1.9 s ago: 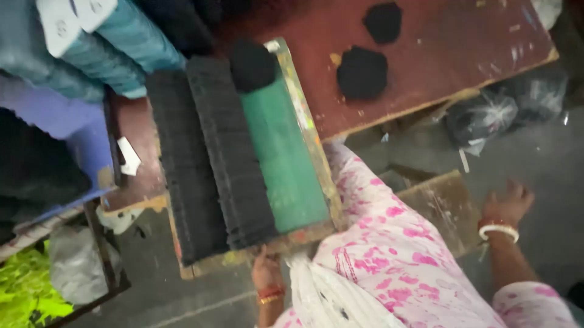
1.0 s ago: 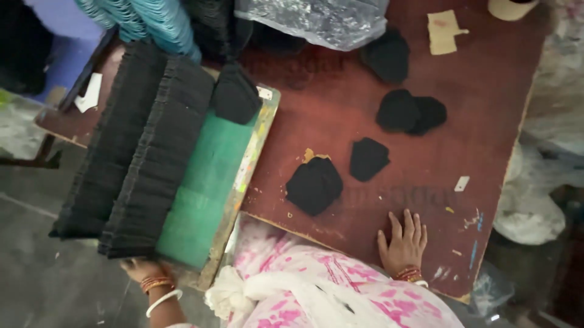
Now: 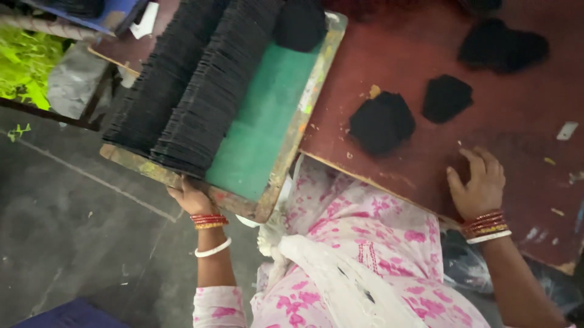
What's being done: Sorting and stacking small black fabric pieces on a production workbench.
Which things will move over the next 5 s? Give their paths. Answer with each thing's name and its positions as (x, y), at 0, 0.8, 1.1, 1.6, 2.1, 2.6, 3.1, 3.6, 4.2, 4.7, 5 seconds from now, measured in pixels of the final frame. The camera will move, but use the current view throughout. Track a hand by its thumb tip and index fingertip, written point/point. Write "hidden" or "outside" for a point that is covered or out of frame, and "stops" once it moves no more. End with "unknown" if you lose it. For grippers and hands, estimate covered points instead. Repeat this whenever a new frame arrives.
small upright stack of black fabric pieces: (299, 25) (284, 24) (291, 18) (284, 11) outside stops
thick stack of black fabric pieces: (381, 123) (381, 123) (381, 123) (381, 123) (381, 123) (382, 118) (379, 126) (363, 132) (346, 138) (369, 144) (382, 129)
left hand: (184, 176)/(168, 177) (199, 196)/(195, 190) (203, 197)/(197, 188) (202, 194)/(194, 187) (194, 198)/(179, 194) (349, 144)/(340, 128) (355, 143)/(339, 121) (349, 148)/(364, 135) (342, 153)/(353, 139) (361, 168)/(359, 160) (364, 148)/(336, 112)
right hand: (451, 171)/(462, 152) (283, 33)/(288, 5) (296, 34)/(303, 7) (302, 31)/(309, 3) unknown

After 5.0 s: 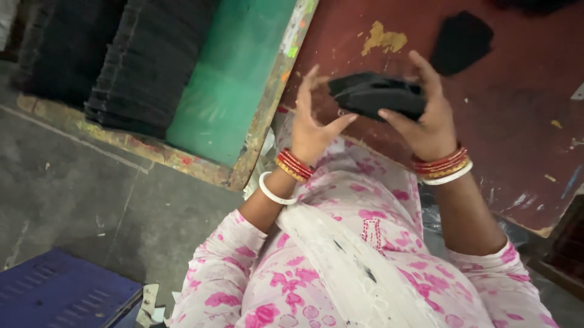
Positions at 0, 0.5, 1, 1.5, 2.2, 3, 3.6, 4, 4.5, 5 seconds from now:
thick stack of black fabric pieces: (378, 97) (371, 93) (351, 31) outside outside outside outside outside hidden hidden
thin stack of black fabric pieces: (461, 43) (461, 43) (461, 43) (461, 43) (461, 43) (423, 88) (376, 79) (382, 72) stops
small bunch of black fabric pieces: outside outside outside outside outside outside outside (494, 48) (480, 98) (357, 107)
small bunch of black fabric pieces: hidden outside outside outside outside outside outside (532, 57) (495, 134) (488, 108)
left hand: (354, 117)/(324, 71) (357, 112)/(349, 55) (328, 89)/(311, 51) (332, 112)/(330, 84) (337, 103)/(335, 80) (374, 124)/(374, 101) (344, 112)/(340, 88) (330, 119)/(331, 97) (335, 117)/(338, 102) (345, 128)/(364, 117)
right hand: (379, 116)/(409, 57) (381, 114)/(388, 62) (363, 56)/(374, 15) outside outside (430, 94)/(436, 64) (355, 103)/(360, 69) unknown

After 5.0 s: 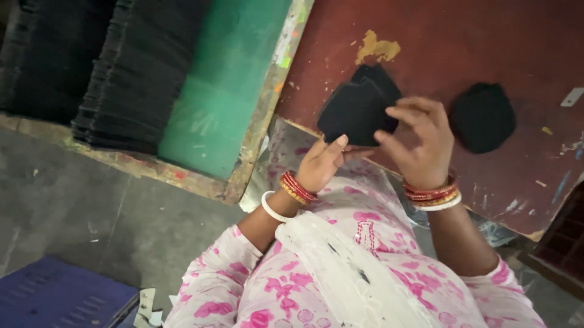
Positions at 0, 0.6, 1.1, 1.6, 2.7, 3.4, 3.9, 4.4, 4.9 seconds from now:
small bunch of black fabric pieces: (354, 114) (350, 123) (339, 114) (349, 116) hidden hidden hidden hidden hidden
small bunch of black fabric pieces: (482, 118) (482, 118) (482, 118) (482, 118) (374, 130) (331, 114) (322, 117) (327, 119) (328, 126)
left hand: (344, 135)/(362, 124) (336, 156)/(339, 127) (322, 136)/(327, 137) (330, 137)/(335, 131) (352, 147)/(357, 128) (328, 140)/(328, 117) (310, 143)/(316, 126) (316, 143)/(323, 127) (318, 146)/(321, 139)
right hand: (380, 132)/(391, 111) (352, 169)/(352, 137) (414, 103)/(420, 93) (367, 126)/(382, 91) (390, 132)/(402, 101) (377, 125)/(380, 114) (423, 103)/(429, 96) (375, 113)/(390, 105) (349, 140)/(356, 126)

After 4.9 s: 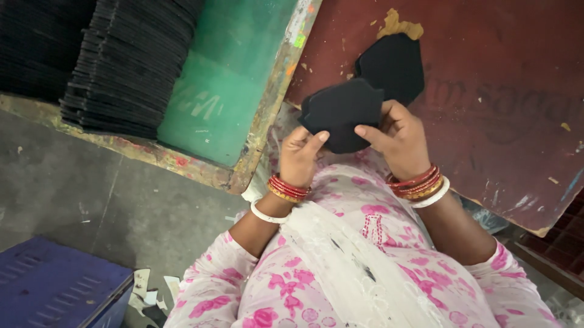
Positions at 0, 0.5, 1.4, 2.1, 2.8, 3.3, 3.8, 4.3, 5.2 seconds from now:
small bunch of black fabric pieces: (341, 115) (330, 111) (344, 116) (336, 137) (380, 114) (527, 68) hidden hidden hidden
left hand: (324, 134)/(327, 127) (318, 130)/(327, 119) (322, 136)/(328, 122) (315, 176)/(322, 142) (323, 161)/(336, 140) (327, 157)/(338, 139) (335, 119)/(344, 106) (322, 130)/(330, 121) (331, 130)/(338, 120)
right hand: (359, 129)/(368, 114) (416, 105)/(433, 96) (376, 138)/(410, 99) (341, 153)/(354, 120) (400, 129)/(417, 119) (553, 89)/(559, 89) outside outside (475, 111)/(524, 74)

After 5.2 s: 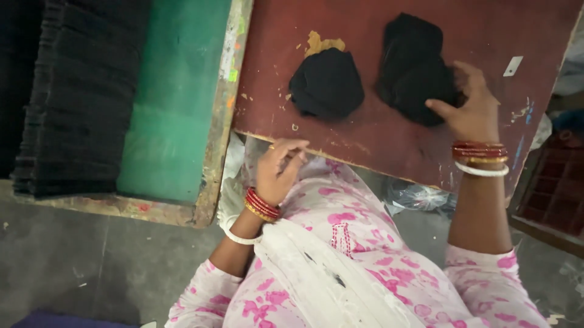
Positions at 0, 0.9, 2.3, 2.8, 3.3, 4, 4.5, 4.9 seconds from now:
loose pile of black fabric pieces: (415, 66) (404, 58) (404, 58) (404, 58) (404, 58) (404, 58) (413, 60) (395, 46)
few black fabric pieces: hidden (316, 142) (311, 147) (293, 163) (302, 160) (329, 90) (321, 85) (321, 85)
left hand: (300, 155)/(304, 144) (317, 169)/(326, 155) (294, 165)/(311, 160) (279, 180)/(295, 169) (285, 181)/(297, 160) (293, 185)/(299, 165) (299, 181)/(305, 165) (316, 154)/(327, 140)
right hand: (427, 106)/(458, 65) (330, 165)/(342, 134) (410, 121)/(415, 116) (323, 159)/(323, 142) (332, 159)/(333, 133) (353, 89)/(365, 64) (425, 76)/(450, 49) (359, 138)/(350, 94)

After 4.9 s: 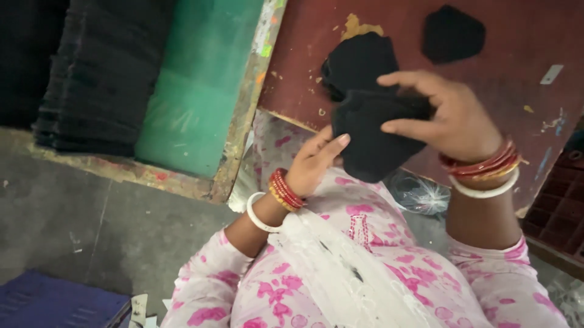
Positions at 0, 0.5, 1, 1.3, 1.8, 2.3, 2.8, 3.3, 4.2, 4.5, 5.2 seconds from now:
few black fabric pieces: (379, 133) (352, 127) (322, 119) (324, 126) (317, 141) (314, 141) (321, 128) (317, 131) (316, 130) (322, 123) (312, 119)
left hand: (341, 139)/(353, 127) (318, 135)/(331, 129) (293, 139)/(308, 130) (295, 143)/(308, 132) (296, 146)/(308, 128) (324, 180)/(317, 137) (305, 156)/(316, 142) (301, 154)/(314, 138) (304, 156)/(314, 138) (301, 153)/(311, 134) (293, 143)/(300, 130)
right hand: (391, 126)/(390, 79) (405, 114)/(414, 122) (423, 70)/(432, 63) (390, 75)/(405, 45) (334, 177)/(322, 144) (324, 181)/(321, 143) (394, 127)/(397, 130) (389, 130)/(390, 112) (358, 144)/(357, 130) (353, 137)/(356, 128) (381, 93)/(393, 75)

